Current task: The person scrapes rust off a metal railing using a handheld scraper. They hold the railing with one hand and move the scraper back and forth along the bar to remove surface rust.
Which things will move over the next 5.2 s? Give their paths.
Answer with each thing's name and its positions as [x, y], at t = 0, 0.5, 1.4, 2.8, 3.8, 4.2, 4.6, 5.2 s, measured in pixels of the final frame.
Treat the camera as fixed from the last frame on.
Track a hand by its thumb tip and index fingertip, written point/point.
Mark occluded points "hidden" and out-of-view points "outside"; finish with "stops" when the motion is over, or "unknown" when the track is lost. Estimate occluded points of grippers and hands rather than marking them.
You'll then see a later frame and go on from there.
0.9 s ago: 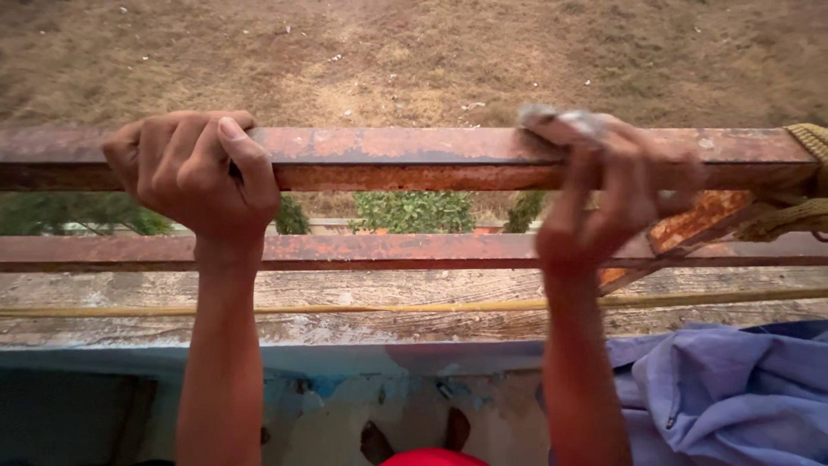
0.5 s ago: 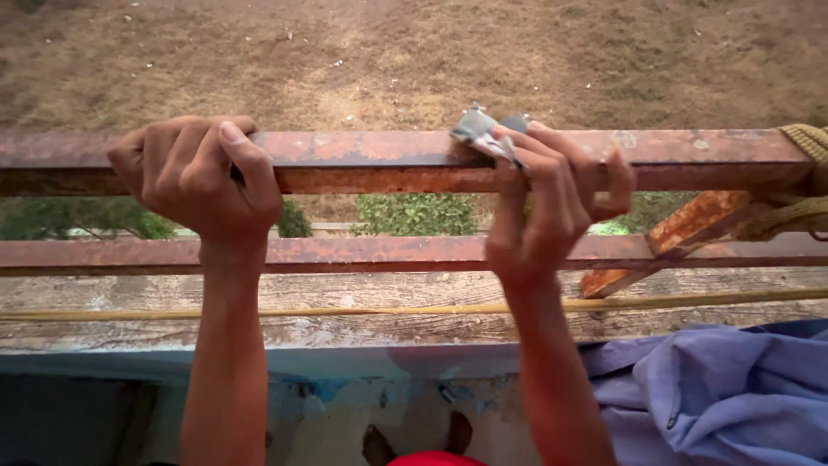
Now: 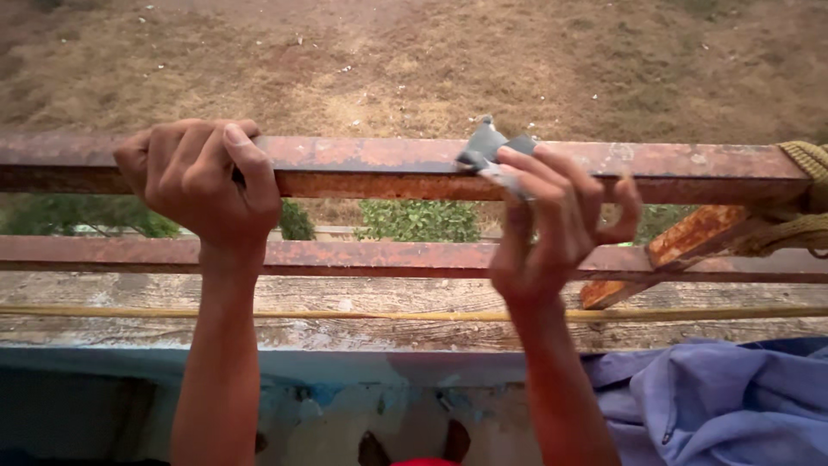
folded gray sandpaper piece: [494, 151] [494, 148] [590, 136] [489, 136] [589, 145] [475, 154] [416, 157] [436, 151]
left hand: [224, 138]/[251, 144] [222, 134]/[250, 132] [236, 119]/[253, 132] [228, 131]/[255, 135] [229, 130]/[255, 136] [236, 132]/[254, 149] [249, 128]/[257, 133] [254, 118]/[260, 137]
right hand: [516, 185]/[508, 184] [518, 169]/[510, 173] [621, 150]/[604, 143] [510, 158]/[506, 171] [608, 165]/[591, 164] [503, 178]/[500, 183] [438, 180]/[439, 175] [449, 178]/[450, 172]

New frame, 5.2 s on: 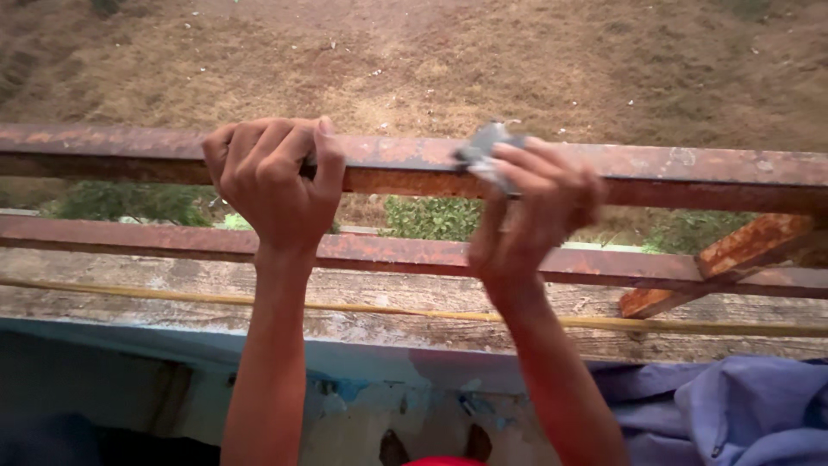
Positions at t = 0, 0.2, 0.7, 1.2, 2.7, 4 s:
folded gray sandpaper piece: [489, 153] [535, 152] [443, 157] [459, 150] [271, 148] [277, 142]
left hand: [319, 119]/[320, 136] [313, 126]/[319, 133] [445, 204]/[451, 149] [441, 173]/[432, 157] [255, 157]/[258, 142] [242, 137]/[258, 132]
right hand: [501, 179]/[501, 174] [563, 175]/[559, 177] [458, 190]/[459, 164] [603, 162]/[590, 148] [597, 164]/[586, 146] [626, 163]/[608, 147]

